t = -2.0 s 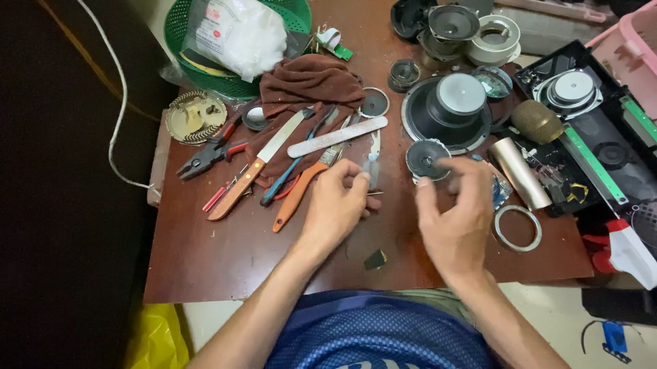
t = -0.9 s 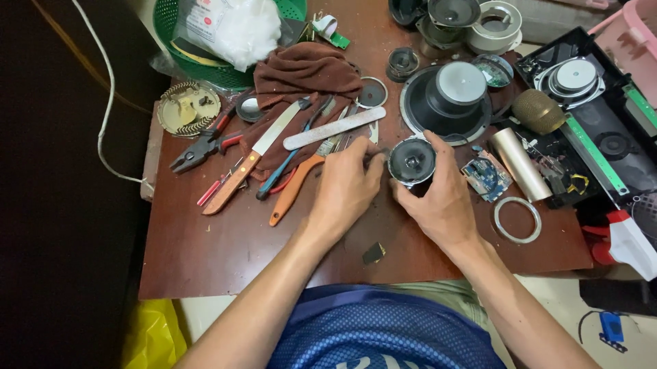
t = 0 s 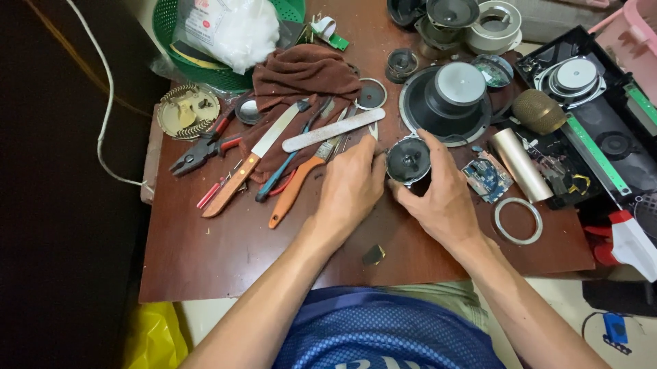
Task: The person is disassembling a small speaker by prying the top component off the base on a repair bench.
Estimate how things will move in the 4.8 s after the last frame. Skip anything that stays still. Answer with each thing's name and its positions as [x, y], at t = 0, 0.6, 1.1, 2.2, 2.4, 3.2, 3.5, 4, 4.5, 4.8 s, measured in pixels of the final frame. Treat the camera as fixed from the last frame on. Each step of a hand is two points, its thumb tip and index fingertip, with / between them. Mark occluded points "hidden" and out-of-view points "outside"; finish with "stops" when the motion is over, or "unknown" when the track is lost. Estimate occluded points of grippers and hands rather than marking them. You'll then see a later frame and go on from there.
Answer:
left hand: [381, 158]/[376, 159] [381, 156]/[375, 155] [378, 165]/[374, 166] [380, 171]/[376, 173] [378, 165]/[376, 167] [377, 162]/[376, 165] [376, 162]/[376, 162] [368, 153]/[380, 145] [379, 159]/[380, 158] [380, 163]/[377, 161]
right hand: [392, 182]/[419, 129] [393, 183]/[419, 128] [394, 180]/[422, 128] [393, 182]/[420, 130] [396, 180]/[420, 128] [392, 181]/[419, 127] [390, 181]/[420, 129] [382, 183]/[426, 123] [378, 188]/[427, 123] [385, 186]/[420, 126]

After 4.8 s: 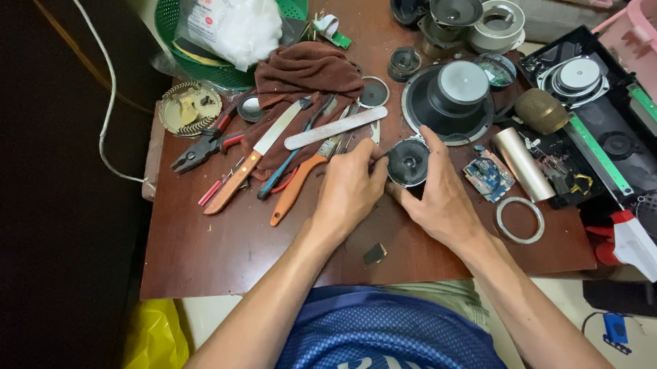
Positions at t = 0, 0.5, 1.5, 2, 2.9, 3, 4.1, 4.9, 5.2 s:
left hand: [383, 161]/[380, 160] [384, 168]/[384, 171] [387, 169]/[385, 176] [391, 174]/[390, 179] [386, 177]/[386, 182] [387, 179]/[386, 183] [384, 179]/[383, 184] [389, 186]/[393, 191] [392, 189]/[391, 194]
right hand: [387, 185]/[423, 124] [384, 188]/[428, 126] [415, 186]/[427, 139] [415, 186]/[435, 148] [418, 185]/[433, 158] [417, 185]/[430, 158] [414, 185]/[416, 147] [417, 189]/[431, 164] [417, 190]/[432, 169]

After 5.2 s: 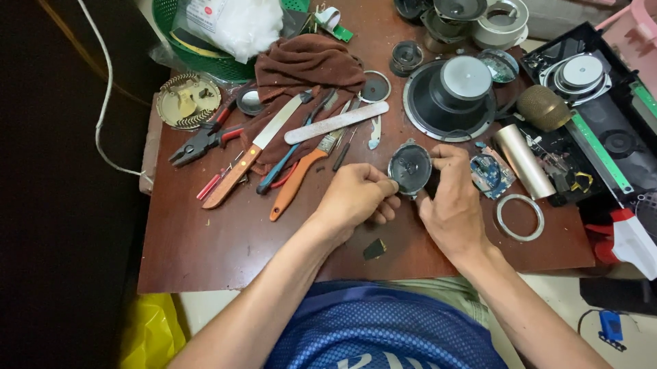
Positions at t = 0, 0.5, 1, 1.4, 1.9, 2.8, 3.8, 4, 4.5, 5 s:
small round speaker with metal rim: [410, 168] [406, 168] [411, 168] [419, 179] [418, 173] [424, 177] [425, 189] [428, 186] [419, 168] [424, 167]
small thin metal blade: hidden hidden hidden hidden hidden hidden hidden hidden [387, 176] [374, 169]
left hand: [394, 185]/[393, 191] [394, 185]/[394, 190] [392, 187]/[395, 191] [391, 186]/[392, 189] [396, 189]/[395, 192] [405, 192]/[405, 196] [400, 203]/[402, 208] [408, 206]/[410, 211] [390, 180]/[388, 183] [374, 173]/[374, 177]
right hand: [418, 187]/[434, 165] [421, 189]/[414, 144] [423, 189]/[433, 161] [420, 203]/[427, 156] [418, 191]/[427, 170] [421, 189]/[440, 174] [420, 202]/[438, 171] [421, 200]/[441, 171] [401, 185]/[435, 162] [398, 180]/[428, 140]

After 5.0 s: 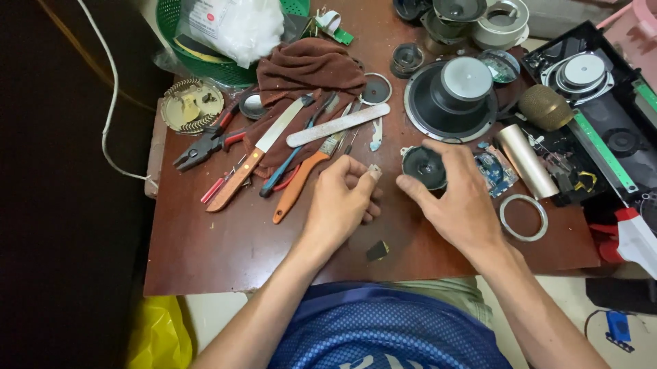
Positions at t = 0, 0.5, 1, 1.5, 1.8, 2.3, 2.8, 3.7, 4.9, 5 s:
small round speaker with metal rim: [424, 168] [425, 166] [418, 163] [411, 161] [407, 162] [406, 162] [407, 160] stops
small thin metal blade: [375, 170] [375, 170] [387, 160] [383, 159] [383, 152] [381, 158] stops
left hand: [374, 174]/[375, 178] [375, 177]/[376, 183] [377, 165]/[383, 161] [375, 161]/[377, 162] [378, 159]/[379, 159] [379, 163]/[376, 167] stops
right hand: [398, 181]/[427, 141] [407, 164]/[428, 146] [403, 166]/[419, 129] [400, 158]/[412, 133] [401, 159]/[408, 134] stops

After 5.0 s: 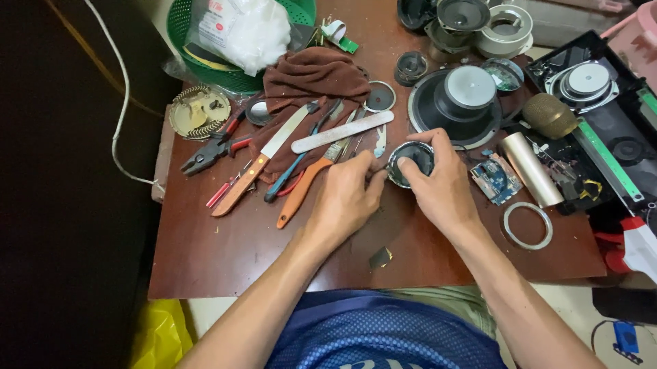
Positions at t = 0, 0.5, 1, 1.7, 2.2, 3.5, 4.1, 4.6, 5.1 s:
small thin metal blade: [383, 168] [383, 168] [386, 173] [388, 174] [385, 172] [386, 153] [387, 155] [386, 159] [385, 167]
left hand: [382, 175]/[377, 174] [383, 174]/[379, 174] [384, 179]/[380, 180] [386, 181]/[382, 182] [385, 179]/[382, 180] [380, 160]/[376, 156] [380, 163]/[376, 160] [381, 168]/[377, 165] [383, 174]/[377, 174]

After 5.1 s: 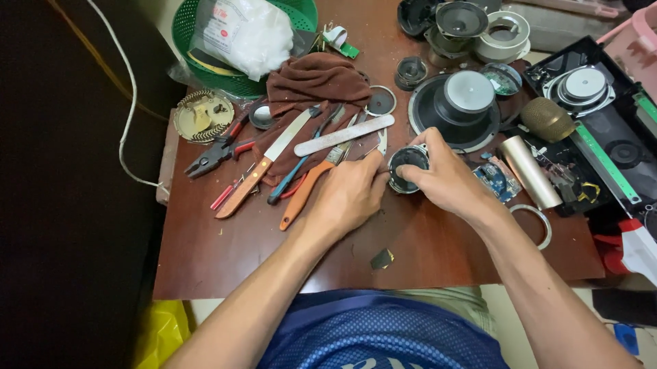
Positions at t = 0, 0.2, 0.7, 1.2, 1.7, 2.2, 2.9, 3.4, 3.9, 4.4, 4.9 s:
small thin metal blade: [386, 170] [386, 166] [385, 167] [388, 179] [386, 172] [384, 169] [385, 166] [387, 161] [385, 157] stops
left hand: [384, 177]/[378, 177] [382, 173]/[378, 172] [387, 175]/[382, 173] [392, 183]/[385, 186] [385, 179]/[383, 179] [381, 175]/[378, 176] [382, 173]/[379, 173] [384, 168]/[380, 166] [380, 161]/[379, 166] stops

